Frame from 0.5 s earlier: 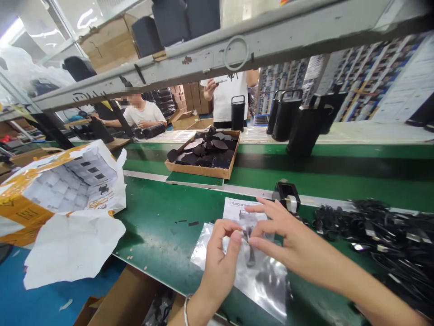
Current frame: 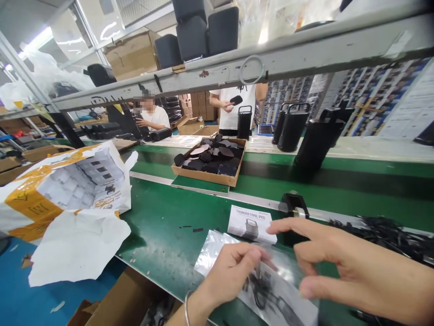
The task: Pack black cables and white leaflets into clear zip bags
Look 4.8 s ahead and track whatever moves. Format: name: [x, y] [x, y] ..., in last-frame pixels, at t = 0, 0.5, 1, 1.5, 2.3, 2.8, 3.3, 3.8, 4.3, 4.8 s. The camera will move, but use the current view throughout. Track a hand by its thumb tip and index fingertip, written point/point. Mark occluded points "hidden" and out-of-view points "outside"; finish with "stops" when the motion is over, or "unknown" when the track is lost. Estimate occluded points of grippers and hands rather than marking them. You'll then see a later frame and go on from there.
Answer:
clear zip bag: [278, 288] [271, 268] [275, 272] [275, 276] [271, 271] [273, 280] [190, 311] hidden hidden hidden
coiled black cable: [258, 288] [258, 271] [262, 271] [262, 279] [262, 276] [271, 289] [178, 324] hidden hidden hidden
white leaflet: [278, 297] [268, 269] [270, 272] [271, 278] [267, 270] [267, 274] [185, 317] hidden hidden hidden
clear zip bag: [220, 255] [220, 255] [220, 255] [220, 255] [220, 255] [220, 255] [220, 255] [220, 255] [251, 270] [251, 271]
left hand: [263, 249]/[274, 263] [263, 247]/[258, 239] [258, 244]/[260, 246] [268, 244]/[261, 251] [259, 241]/[255, 247] [267, 249]/[260, 257] [190, 283]/[181, 292] [197, 286]/[201, 285] [248, 289]/[260, 283] [247, 283]/[259, 277]
right hand: [295, 280]/[316, 287] [286, 243]/[274, 252] [293, 246]/[280, 247] [318, 226]/[311, 228] [301, 252]/[304, 260] [273, 254]/[280, 243] [266, 248]/[258, 232] [258, 233]/[257, 226] [265, 233]/[255, 232] [263, 239]/[254, 229]

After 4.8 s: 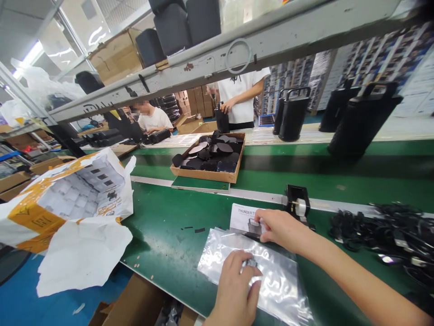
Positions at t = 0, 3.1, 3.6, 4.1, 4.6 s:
clear zip bag: [252, 273] [272, 273] [265, 273] [267, 274] [271, 275]
white leaflet: [251, 221] [261, 265] [258, 263] [257, 264] [260, 267]
coiled black cable: hidden hidden [356, 277] [329, 283] [300, 289]
left hand: [251, 285]/[264, 278] [287, 290]/[297, 301] [287, 296]/[294, 304] [284, 289]/[290, 300] [286, 285]/[289, 298]
right hand: [265, 238]/[256, 227] [321, 285]/[315, 295] [351, 278]/[341, 263] unknown

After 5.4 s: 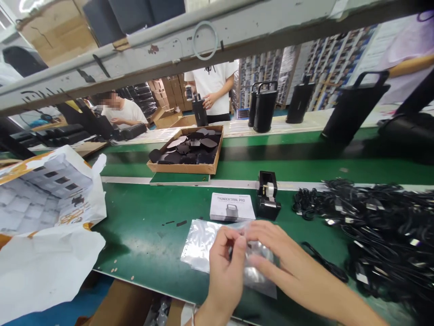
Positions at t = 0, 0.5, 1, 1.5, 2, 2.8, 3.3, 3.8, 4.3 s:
clear zip bag: [248, 258] [248, 268] [254, 280] [257, 286] [259, 281] [252, 253] [263, 257] [261, 249] [250, 256]
white leaflet: [245, 255] [251, 276] [251, 288] [254, 290] [259, 285] [250, 257] [260, 261] [259, 251] [248, 257]
coiled black cable: [248, 252] [238, 285] [228, 300] [228, 306] [236, 300] [247, 260] [259, 264] [252, 259] [242, 265]
left hand: [243, 236]/[244, 246] [234, 261]/[249, 237] [240, 283]/[262, 293] [252, 265]/[252, 272] [250, 254]/[249, 264] [231, 232]/[235, 242] [261, 239]/[256, 229] [239, 236]/[224, 208] [229, 227]/[233, 219]
right hand: [249, 254]/[241, 251] [228, 245]/[245, 241] outside/[285, 305] [299, 315]/[291, 302] [294, 267]/[297, 254] [277, 229]/[274, 215] [266, 237]/[267, 246] [272, 227]/[270, 236] [275, 237]/[263, 245]

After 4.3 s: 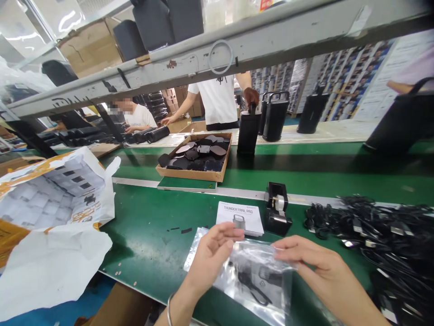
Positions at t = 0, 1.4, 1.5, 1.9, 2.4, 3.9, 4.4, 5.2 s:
clear zip bag: [259, 274] [253, 256] [254, 255] [250, 266] [250, 272] [256, 280] outside hidden
white leaflet: [258, 275] [253, 252] [254, 252] [250, 259] [249, 263] [255, 274] outside hidden
coiled black cable: [251, 283] [250, 267] [251, 266] [254, 281] [255, 288] [254, 297] outside hidden
left hand: [238, 240]/[242, 231] [242, 241]/[242, 248] [243, 242]/[243, 250] [239, 243]/[237, 249] [234, 243]/[231, 245] [230, 245]/[233, 254] [121, 320]/[115, 317] [216, 252]/[210, 235]
right hand: [287, 256]/[274, 263] [271, 252]/[274, 224] [262, 248]/[268, 225] [259, 258]/[267, 232] [270, 261]/[272, 272] unknown

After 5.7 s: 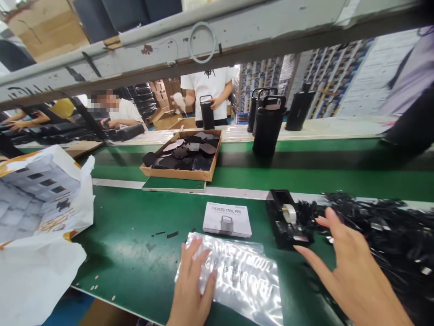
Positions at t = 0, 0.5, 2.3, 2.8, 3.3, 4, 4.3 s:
clear zip bag: [232, 276] [232, 276] [218, 269] [220, 272] [223, 274] [225, 278] [225, 279]
white leaflet: [227, 219] [222, 219] hidden hidden hidden [228, 271] [227, 275]
coiled black cable: [320, 289] [320, 289] [320, 289] [320, 289] [320, 289] [305, 292] [268, 299]
left hand: [210, 269]/[212, 249] [232, 303]/[237, 274] [240, 282]/[248, 294] [245, 292]/[255, 299] [261, 312]/[268, 322] [251, 291]/[259, 300] [249, 287]/[255, 297]
right hand: [302, 243]/[319, 207] [238, 237]/[221, 218] unknown

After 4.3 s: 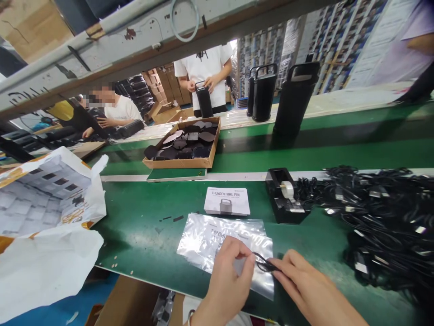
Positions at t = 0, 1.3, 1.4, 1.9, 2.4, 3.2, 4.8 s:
clear zip bag: [226, 251] [223, 279] [222, 275] [246, 277] [252, 262] [241, 245] [245, 250]
white leaflet: [227, 246] [221, 286] [219, 288] [243, 287] [247, 264] [239, 241] [241, 240]
coiled black cable: [264, 264] hidden hidden hidden [201, 302] [222, 241] [232, 248]
left hand: [248, 256]/[253, 263] [207, 250]/[218, 220] [205, 258]/[223, 221] [225, 272]/[242, 262] [229, 231]/[241, 240] [225, 219]/[234, 222] [234, 219]/[235, 229]
right hand: [280, 269]/[266, 270] [217, 258]/[241, 258] [213, 253]/[243, 246] outside/[302, 317] unknown

